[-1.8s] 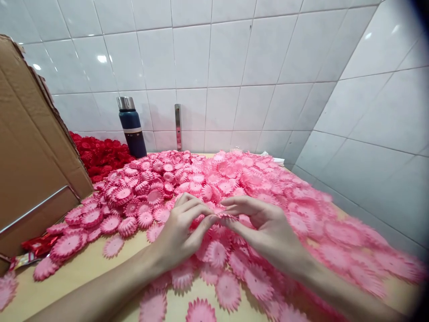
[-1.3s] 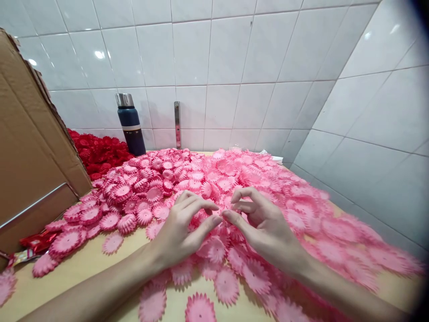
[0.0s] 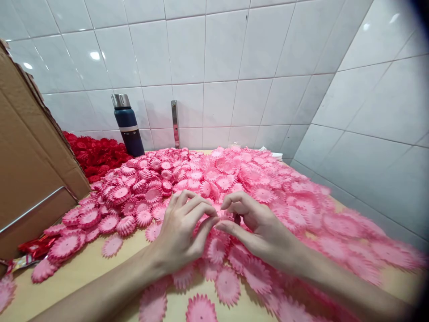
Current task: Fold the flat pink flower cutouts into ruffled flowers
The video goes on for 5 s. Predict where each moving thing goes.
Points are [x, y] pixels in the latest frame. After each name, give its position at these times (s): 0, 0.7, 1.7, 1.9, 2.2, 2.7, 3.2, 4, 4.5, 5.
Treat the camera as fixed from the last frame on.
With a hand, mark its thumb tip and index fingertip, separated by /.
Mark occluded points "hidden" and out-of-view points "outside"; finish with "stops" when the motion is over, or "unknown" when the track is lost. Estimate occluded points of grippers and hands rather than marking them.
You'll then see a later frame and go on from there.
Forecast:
small stack of pink flower cutouts: [221, 215] [219, 211] [223, 214] [222, 216] [218, 213] [203, 194] [217, 208] [200, 200] [221, 216] [220, 212]
left hand: [214, 218]/[216, 222] [210, 209]/[212, 214] [218, 218]/[220, 223] [214, 218]/[219, 223] [211, 212]/[215, 217] [194, 191]/[197, 197] [214, 211]/[216, 214] [205, 204]/[206, 199] [223, 224]/[224, 222] [215, 220]/[221, 228]
right hand: [219, 222]/[221, 212] [221, 217]/[227, 210] [221, 228]/[220, 209] [219, 231]/[217, 211] [219, 224]/[219, 211] [229, 218]/[232, 201] [229, 211]/[220, 208] [235, 197]/[235, 191] [219, 214]/[226, 210] [218, 218]/[221, 208]

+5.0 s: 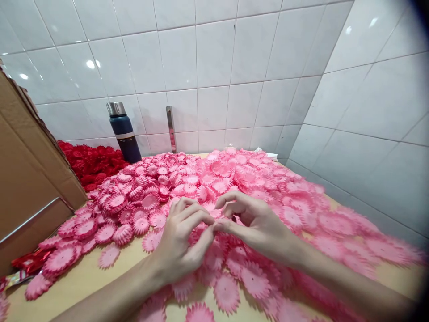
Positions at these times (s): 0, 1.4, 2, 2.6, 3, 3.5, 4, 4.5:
small stack of pink flower cutouts: [216, 217] [184, 208] [214, 217] [210, 215] [176, 202] [177, 205] hidden hidden
dark-edged pink flower cutout stack: [199, 316] [199, 316] [199, 316] [199, 316] [199, 316] [195, 317] [213, 214] [211, 216]
left hand: [211, 225]/[217, 233] [193, 204]/[192, 207] [212, 224]/[219, 229] [201, 213]/[205, 221] [184, 198]/[186, 206] [186, 200]/[190, 200] [207, 219]/[209, 199] [205, 222]/[212, 208]
right hand: [214, 223]/[216, 213] [232, 197]/[237, 195] [213, 223]/[217, 215] [216, 217]/[225, 206] [238, 184]/[242, 185] outside [224, 215]/[227, 211] [223, 218]/[224, 212]

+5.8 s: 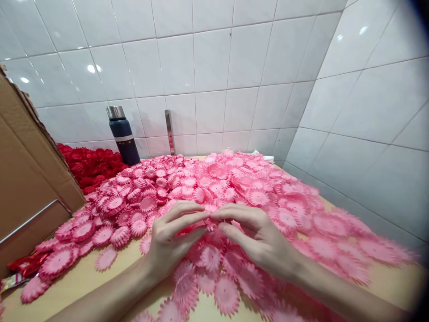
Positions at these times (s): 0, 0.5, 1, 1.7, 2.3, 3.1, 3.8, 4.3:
dark-edged pink flower cutout stack: [209, 223] [205, 230] [203, 221] [205, 205] [204, 184] [228, 182] [217, 182] [215, 185]
left hand: [206, 228]/[213, 219] [207, 228]/[206, 228] [203, 214]/[203, 220] [205, 209]/[196, 200] [214, 193]/[216, 187] [241, 181]/[220, 195] [231, 181]/[230, 185] [230, 181]/[214, 199]
right hand: [220, 225]/[208, 225] [218, 206]/[215, 203] [218, 194]/[217, 191] [226, 211]/[220, 209] [270, 149]/[275, 148] [231, 192]/[225, 191] [244, 178]/[246, 171] [257, 180]/[245, 184]

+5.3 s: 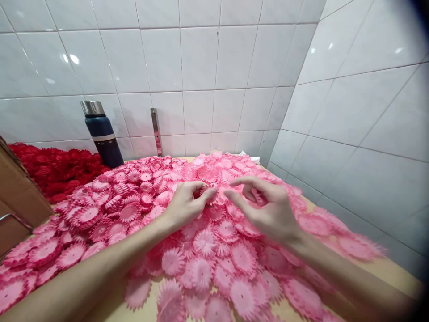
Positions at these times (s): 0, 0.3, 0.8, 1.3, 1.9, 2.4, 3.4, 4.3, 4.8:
dark-edged pink flower cutout stack: [206, 190] [212, 193] [216, 197] [220, 195] [214, 189] [217, 195] [203, 184] [207, 189] [218, 193]
left hand: [218, 189]/[210, 205] [220, 190]/[205, 208] [225, 195]/[210, 211] [228, 197]/[215, 213] [223, 191]/[205, 206] [233, 201]/[214, 216] [222, 180]/[198, 202] [223, 191]/[213, 204] [231, 192]/[207, 215]
right hand: [229, 191]/[230, 186] [221, 203]/[219, 197] [226, 202]/[219, 203] [234, 193]/[232, 200] [223, 199]/[225, 193] [252, 165]/[252, 177] [231, 182]/[233, 187] [233, 182]/[234, 177] [222, 205]/[214, 199]

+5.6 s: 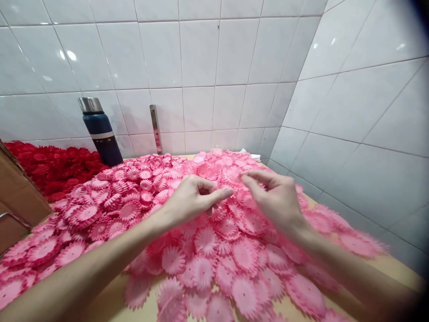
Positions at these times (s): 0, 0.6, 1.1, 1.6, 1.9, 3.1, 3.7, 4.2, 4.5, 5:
dark-edged pink flower cutout stack: [217, 190] [209, 186] [221, 197] [214, 197] [211, 191] [216, 190] [189, 158] [163, 167] hidden hidden
thin pink flower cutout: hidden hidden hidden hidden [233, 186] [226, 193] [239, 178] [228, 191] [237, 181] [230, 188]
left hand: [235, 192]/[211, 214] [224, 184]/[206, 206] [236, 200]/[211, 213] [230, 202]/[210, 208] [232, 203]/[222, 181] [226, 188]/[203, 205] [204, 162]/[201, 169] [171, 171]/[168, 174] [162, 182]/[161, 178] [147, 152]/[145, 150]
right hand: [244, 175]/[241, 180] [228, 189]/[230, 192] [224, 201]/[221, 207] [253, 167]/[247, 160] [231, 189]/[235, 167] [222, 201]/[218, 192] [243, 174]/[244, 187] [226, 195]/[241, 190] [232, 182]/[244, 188] [230, 188]/[231, 189]

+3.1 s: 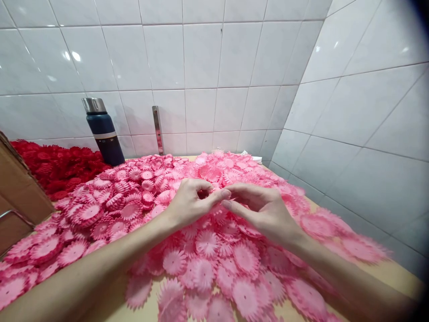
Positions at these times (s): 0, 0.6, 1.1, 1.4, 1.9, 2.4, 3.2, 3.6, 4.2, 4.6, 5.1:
dark-edged pink flower cutout stack: [219, 191] [192, 159] [165, 168] hidden hidden hidden hidden hidden hidden hidden hidden
thin pink flower cutout: [228, 195] [242, 180] [230, 193] [239, 183] [232, 190] [230, 192] [232, 189] [235, 181] [234, 187] [236, 186] [238, 183]
left hand: [229, 190]/[205, 206] [207, 163]/[204, 170] [173, 172]/[171, 175] [164, 182]/[163, 179] [150, 153]/[148, 151] [152, 173]/[152, 170] [134, 161]/[133, 157] unknown
right hand: [225, 203]/[220, 194] [246, 176]/[246, 189] [228, 196]/[243, 192] [234, 184]/[247, 190] [233, 190]/[233, 191] [231, 192]/[232, 190] [231, 194]/[233, 191] [236, 189]/[238, 186] [234, 195]/[239, 192] [233, 189]/[235, 190] [235, 186]/[233, 190]

